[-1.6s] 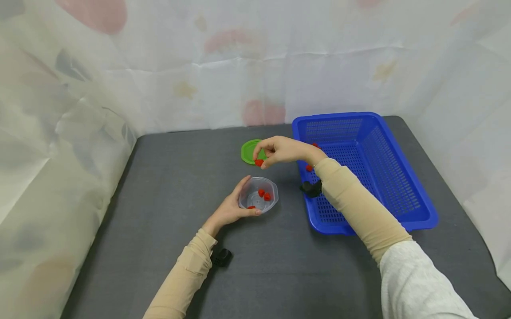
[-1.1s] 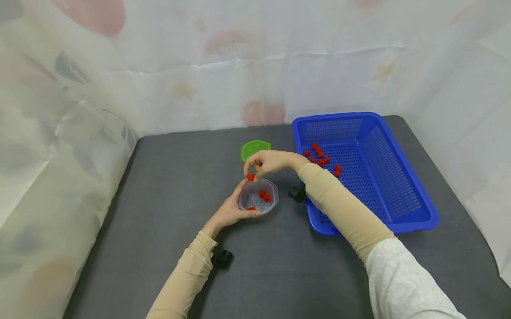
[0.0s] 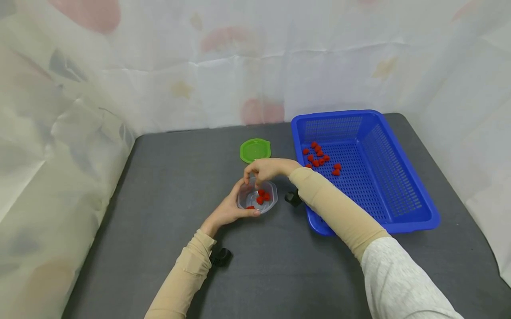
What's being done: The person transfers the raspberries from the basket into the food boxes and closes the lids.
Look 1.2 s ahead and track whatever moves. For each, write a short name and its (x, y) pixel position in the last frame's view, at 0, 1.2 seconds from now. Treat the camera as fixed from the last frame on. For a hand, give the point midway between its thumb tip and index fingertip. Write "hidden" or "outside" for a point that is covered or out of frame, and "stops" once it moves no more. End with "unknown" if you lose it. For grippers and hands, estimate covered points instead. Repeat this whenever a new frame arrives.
right hand: (246, 186) (271, 161)

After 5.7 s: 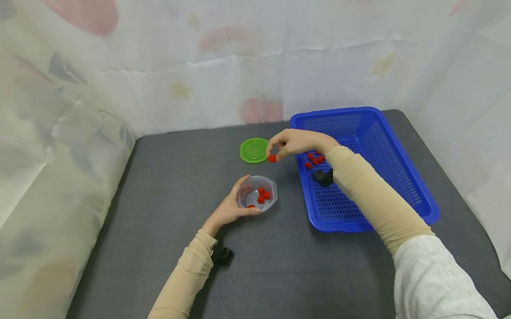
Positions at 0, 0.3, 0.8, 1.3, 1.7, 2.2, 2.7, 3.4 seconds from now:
red raspberry: (271, 159) (266, 162) (258, 167) (255, 179) (252, 184) (250, 198) stops
right hand: (267, 158) (260, 162) (252, 168) (249, 179) (247, 183) (246, 184) (245, 184) (254, 162)

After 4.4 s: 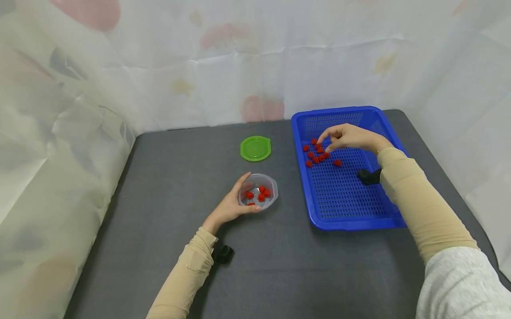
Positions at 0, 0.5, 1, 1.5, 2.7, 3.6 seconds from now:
red raspberry: (338, 163) (338, 163) (338, 163) (338, 165) (334, 158) (310, 147)
right hand: (318, 147) (329, 151) (332, 159) (333, 162) (331, 157) (305, 146)

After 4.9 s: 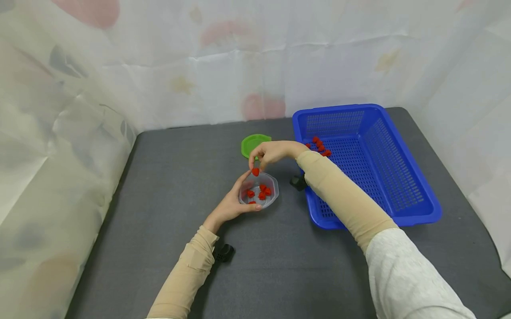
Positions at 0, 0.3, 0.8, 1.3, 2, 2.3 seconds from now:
red raspberry: (255, 172) (256, 177) (255, 183) (252, 188) stops
right hand: (250, 171) (250, 176) (250, 180) (249, 180) (248, 170) (261, 157)

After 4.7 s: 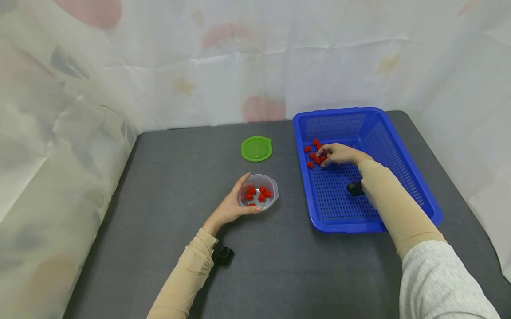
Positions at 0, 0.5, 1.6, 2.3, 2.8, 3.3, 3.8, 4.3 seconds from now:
red raspberry: (318, 160) (317, 161) (318, 164) (317, 165) (317, 163) (318, 157) (312, 148) (292, 149)
right hand: (315, 162) (313, 162) (316, 163) (314, 165) (313, 164) (315, 157) (307, 148) (287, 148)

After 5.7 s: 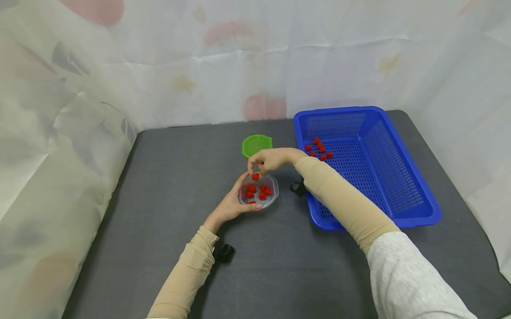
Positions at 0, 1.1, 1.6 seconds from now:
red raspberry: (255, 176) (258, 190) (258, 190)

